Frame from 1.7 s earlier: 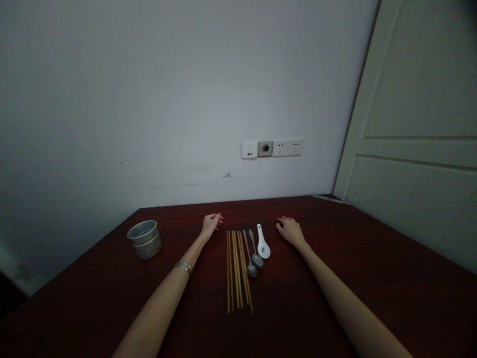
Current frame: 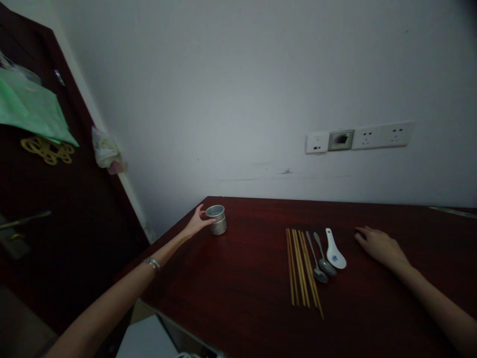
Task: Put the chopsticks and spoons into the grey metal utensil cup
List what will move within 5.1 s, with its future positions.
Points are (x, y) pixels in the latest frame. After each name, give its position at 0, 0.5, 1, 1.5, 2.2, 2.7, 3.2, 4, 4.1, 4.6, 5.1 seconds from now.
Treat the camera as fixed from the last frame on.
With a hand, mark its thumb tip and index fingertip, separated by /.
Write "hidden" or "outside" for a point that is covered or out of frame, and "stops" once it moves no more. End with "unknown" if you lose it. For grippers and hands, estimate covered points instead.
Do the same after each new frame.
grey metal utensil cup: (217, 220) (218, 219) (242, 209) (297, 205) (308, 208) stops
left hand: (214, 219)/(204, 204) (219, 218)/(208, 202) (245, 207)/(233, 190) (299, 204)/(283, 186) (310, 207)/(293, 190) (309, 211)/(292, 192) (295, 210)/(282, 194) (291, 237)/(283, 239) (292, 237)/(284, 239) (295, 237)/(287, 239) (293, 223)/(288, 230)

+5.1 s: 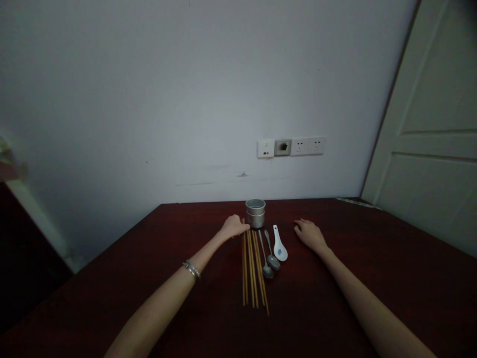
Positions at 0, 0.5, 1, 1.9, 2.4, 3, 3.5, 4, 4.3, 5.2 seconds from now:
reddish-brown pair of chopsticks: (245, 264) (264, 223) (263, 215) (266, 211) (266, 212) (265, 215) (257, 209) (254, 207) (255, 205) (256, 202)
left hand: (247, 226)/(242, 234) (262, 194)/(258, 199) (262, 191)/(259, 195) (266, 185)/(264, 185) (268, 186)/(265, 186) (269, 187)/(267, 187) (263, 181)/(263, 181) (265, 182)/(270, 177) (266, 183)/(271, 178) (266, 183)/(273, 180)
right hand: (297, 227)/(295, 222) (270, 203)/(265, 201) (260, 202)/(254, 205) (261, 203)/(263, 203) (260, 206)/(263, 205) (261, 209)/(257, 208) (264, 201)/(260, 196) (266, 176)/(263, 173) stops

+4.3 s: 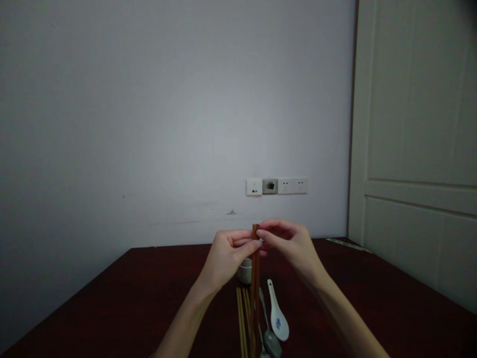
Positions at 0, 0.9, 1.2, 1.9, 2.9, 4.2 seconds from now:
left hand: (263, 242)/(267, 233) (264, 243)/(270, 237) (265, 245)/(271, 238) (266, 246)/(271, 238) (257, 238)/(261, 234) (254, 240)/(254, 240)
right hand: (261, 234)/(259, 230) (261, 236)/(259, 232) (261, 236)/(260, 232) (262, 238)/(258, 224) (265, 229)/(258, 220) (251, 267)/(246, 272)

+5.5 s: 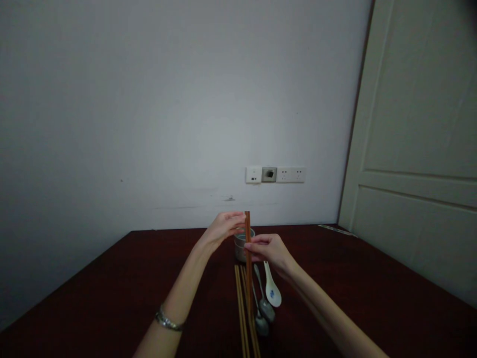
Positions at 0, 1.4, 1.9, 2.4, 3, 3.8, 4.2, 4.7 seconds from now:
reddish-brown pair of chopsticks: (248, 263) (239, 222) stops
left hand: (246, 218)/(247, 218) (213, 240)/(215, 241) (215, 240)/(217, 242) stops
right hand: (247, 245)/(247, 245) (237, 213)/(239, 214) (238, 219)/(239, 219) (237, 219)/(238, 220) (238, 217)/(240, 218) (238, 217)/(238, 219) (246, 215)/(246, 219) (287, 249)/(284, 247)

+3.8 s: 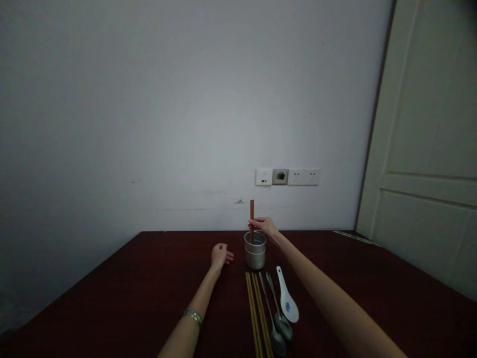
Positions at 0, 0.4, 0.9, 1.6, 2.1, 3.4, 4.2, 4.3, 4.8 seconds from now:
light bamboo pair of chopsticks: (253, 318) (253, 318) (253, 318) (253, 318) (253, 318) (254, 334) (254, 300) (257, 290) (276, 267)
left hand: (225, 245)/(228, 246) (226, 246)/(229, 247) (226, 247)/(228, 246) (232, 252)/(234, 255) (250, 282)/(245, 288) (253, 283)/(247, 288) (252, 246)/(247, 255) (254, 240)/(249, 249) (273, 224)/(268, 231)
right hand: (249, 221)/(249, 223) (258, 219)/(257, 223) (301, 256)/(298, 253) (302, 260)/(299, 255) (302, 259)/(299, 256) (301, 259)/(299, 258) (285, 244)/(278, 241) (279, 258)/(267, 250) (273, 252)/(262, 261)

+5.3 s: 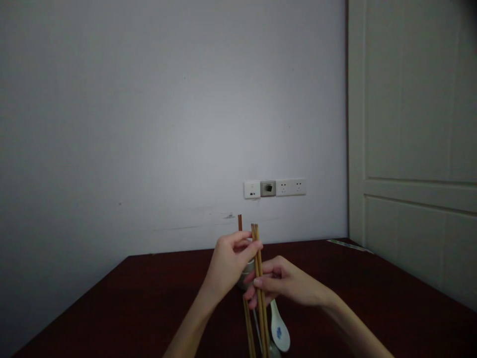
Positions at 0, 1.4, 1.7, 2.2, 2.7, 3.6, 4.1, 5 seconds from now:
light bamboo pair of chopsticks: (260, 288) (261, 291) (261, 291) (261, 292) (260, 293) (257, 290) (255, 294) (248, 216)
left hand: (261, 242)/(259, 241) (265, 247)/(264, 248) (263, 245)/(264, 247) (266, 248)/(265, 251) (263, 246)/(263, 251) (259, 243)/(258, 246) (259, 244)/(257, 246) (211, 255)/(212, 253)
right hand: (257, 282)/(247, 291) (258, 288)/(246, 297) (260, 291)/(245, 295) (259, 288)/(247, 299) (257, 284)/(245, 292) (254, 270)/(252, 269) (252, 272)/(251, 271) (248, 205)/(249, 206)

